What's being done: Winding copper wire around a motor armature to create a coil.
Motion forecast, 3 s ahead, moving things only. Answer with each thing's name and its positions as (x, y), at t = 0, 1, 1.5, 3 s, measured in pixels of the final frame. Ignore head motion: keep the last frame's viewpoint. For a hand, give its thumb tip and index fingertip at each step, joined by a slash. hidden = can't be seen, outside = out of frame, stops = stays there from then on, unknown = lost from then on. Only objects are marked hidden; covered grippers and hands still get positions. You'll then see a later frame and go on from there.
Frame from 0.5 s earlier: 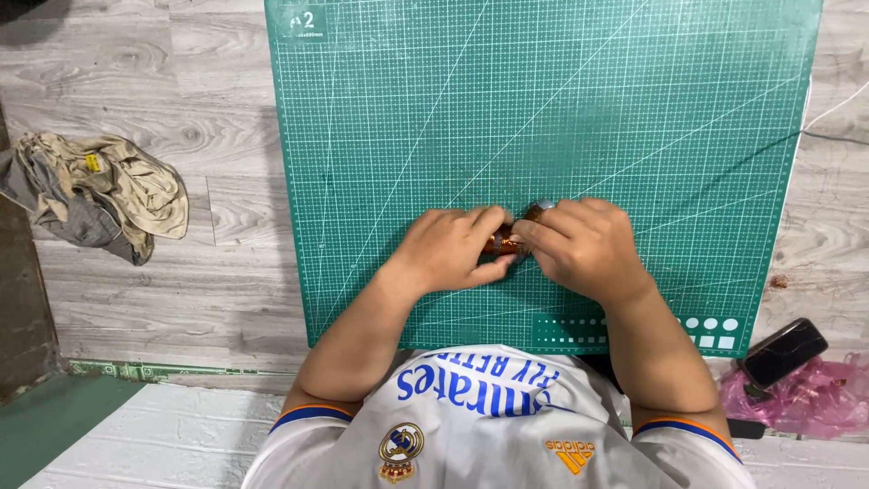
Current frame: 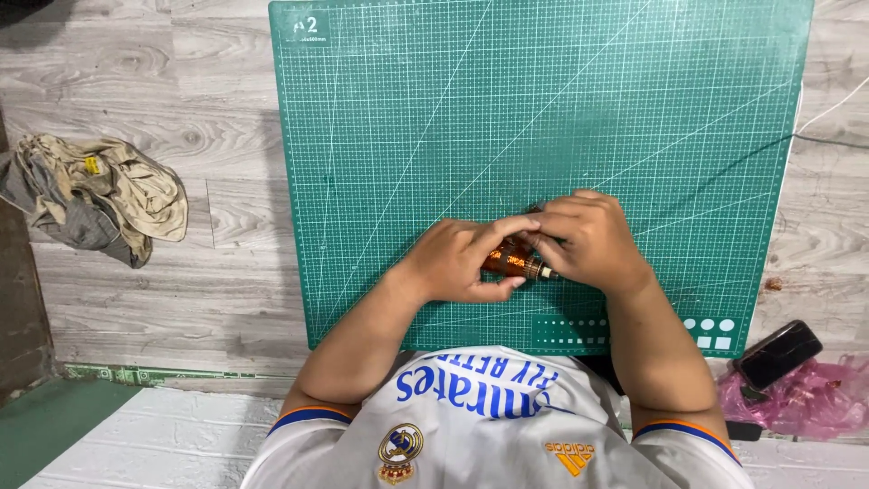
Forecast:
left hand: (517, 280)/(535, 217) (513, 263)/(513, 226) (521, 282)/(531, 217) (518, 288)/(520, 231)
right hand: (522, 224)/(524, 229) (520, 225)/(520, 230) (523, 230)/(524, 239) (524, 242)/(517, 249)

